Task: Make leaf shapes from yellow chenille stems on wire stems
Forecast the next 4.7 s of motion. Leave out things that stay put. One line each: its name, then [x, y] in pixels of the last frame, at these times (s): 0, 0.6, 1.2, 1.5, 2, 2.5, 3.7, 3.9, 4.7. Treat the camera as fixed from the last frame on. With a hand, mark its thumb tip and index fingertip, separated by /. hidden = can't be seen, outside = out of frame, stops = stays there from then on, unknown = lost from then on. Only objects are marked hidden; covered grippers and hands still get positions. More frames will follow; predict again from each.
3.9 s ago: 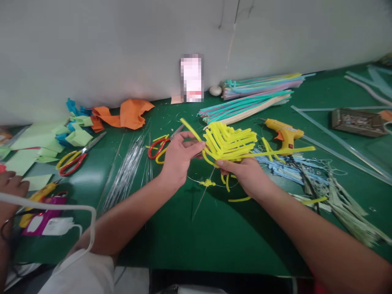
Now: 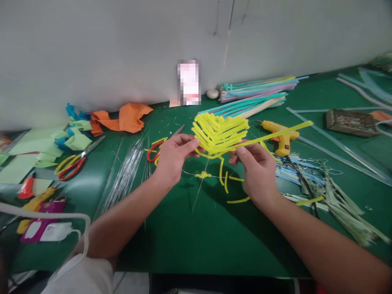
yellow chenille leaf on wire stem: [218, 139] [220, 139] [219, 141] [220, 142] [218, 143] [218, 140] [219, 142] [218, 143] [221, 148]
left hand: [201, 140]/[197, 143] [203, 141]/[199, 144] [204, 144]/[200, 146] [205, 146]/[200, 147] [205, 147]/[201, 148] [202, 143]/[198, 147] [205, 146]/[199, 149] [204, 145]/[199, 149] [207, 153]/[207, 151]
right hand: [237, 148]/[237, 150] [244, 142]/[239, 152] [240, 139]/[241, 150] [242, 140]/[246, 145] [238, 142]/[239, 143] [237, 145]/[236, 144] [233, 146]/[238, 143] [233, 146]/[237, 144] [237, 149]/[236, 150]

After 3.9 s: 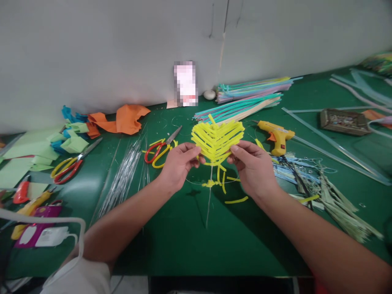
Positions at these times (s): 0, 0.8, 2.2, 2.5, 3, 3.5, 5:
yellow chenille leaf on wire stem: [216, 144] [219, 149] [211, 160] stops
left hand: [202, 147]/[197, 150] [206, 154]/[206, 152] [200, 162]/[199, 158] [201, 163]/[199, 162] [201, 163]/[200, 162] [199, 162]/[199, 161] [200, 162]/[198, 159]
right hand: [231, 147]/[235, 145] [235, 150]/[234, 151] [210, 171]/[212, 173] [209, 170]/[213, 170] [209, 166]/[210, 167] [210, 165]/[207, 162] [204, 164]/[206, 159]

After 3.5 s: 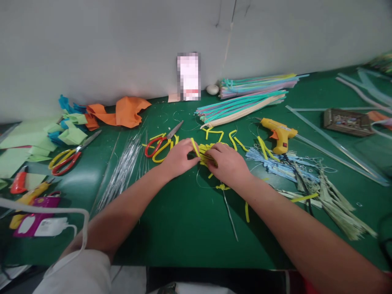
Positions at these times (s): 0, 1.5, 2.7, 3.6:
right hand: [211, 161]/[207, 158] [205, 160]/[206, 155] [203, 158]/[204, 151] [205, 158]/[204, 151]

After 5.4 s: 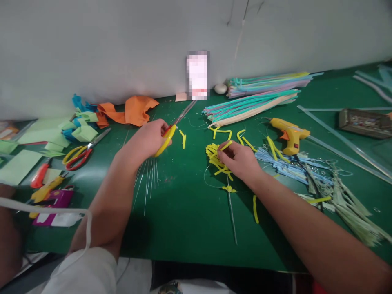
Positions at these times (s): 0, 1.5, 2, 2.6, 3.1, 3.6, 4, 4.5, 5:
yellow chenille leaf on wire stem: [219, 158] [220, 161] [220, 161] [222, 159] [221, 154] [227, 152] [226, 154] [225, 156] [225, 157]
red and yellow handled scissors: [171, 130] [188, 176] [185, 176] [171, 166] [158, 156] stops
short yellow chenille offcut: [226, 145] [224, 149] [225, 148] [239, 141] hidden hidden hidden hidden hidden
left hand: [170, 142]/[167, 133] [182, 179]/[180, 177] [182, 181]/[177, 179] [183, 157]/[176, 156] [205, 164]/[205, 164] [210, 154]/[207, 157] [211, 151]/[206, 158] [210, 152]/[207, 160] [212, 154]/[208, 161]
right hand: [219, 154]/[218, 152] [216, 154]/[219, 156] [217, 153]/[219, 154] [232, 143]/[228, 139] [239, 143]/[236, 128] [231, 138]/[231, 140] [229, 142]/[230, 141] [227, 143]/[227, 142] [227, 144]/[227, 142]

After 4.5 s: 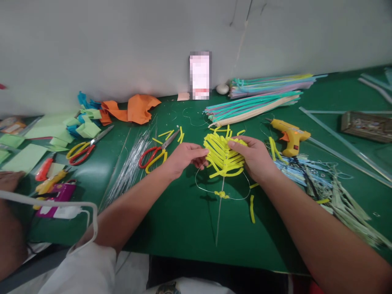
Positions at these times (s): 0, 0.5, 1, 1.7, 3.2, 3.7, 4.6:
yellow chenille leaf on wire stem: [224, 155] [224, 157] [224, 158] [222, 160] [212, 138] [212, 137] [228, 121]
left hand: [210, 151]/[206, 159] [212, 153]/[207, 160] [211, 155]/[207, 160] [210, 157]/[203, 161] [208, 147]/[208, 149] [207, 147]/[207, 148] [181, 135]/[193, 136]
right hand: [227, 142]/[227, 142] [226, 143]/[227, 142] [225, 145]/[226, 143] [223, 147]/[224, 144] [229, 139]/[226, 146] [229, 140]/[227, 148] [238, 134]/[239, 139]

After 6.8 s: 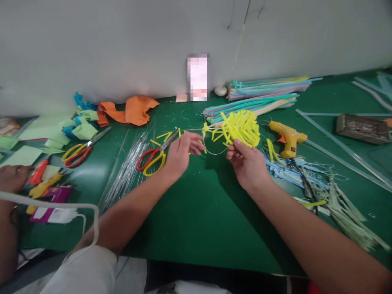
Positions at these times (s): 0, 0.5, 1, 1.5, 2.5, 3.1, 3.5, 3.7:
yellow chenille leaf on wire stem: [239, 129] [245, 128] [253, 127] [251, 128] [244, 126] [238, 129] [235, 130] [235, 131]
red and yellow handled scissors: [156, 155] [159, 152] [152, 128] [175, 145] [197, 156] [195, 159] stops
left hand: [192, 132]/[201, 140] [159, 160]/[155, 157] [153, 133]/[143, 130] [178, 150]/[180, 141] [190, 162]/[192, 151] [194, 163]/[187, 160] [194, 163]/[188, 163] [194, 162]/[189, 163]

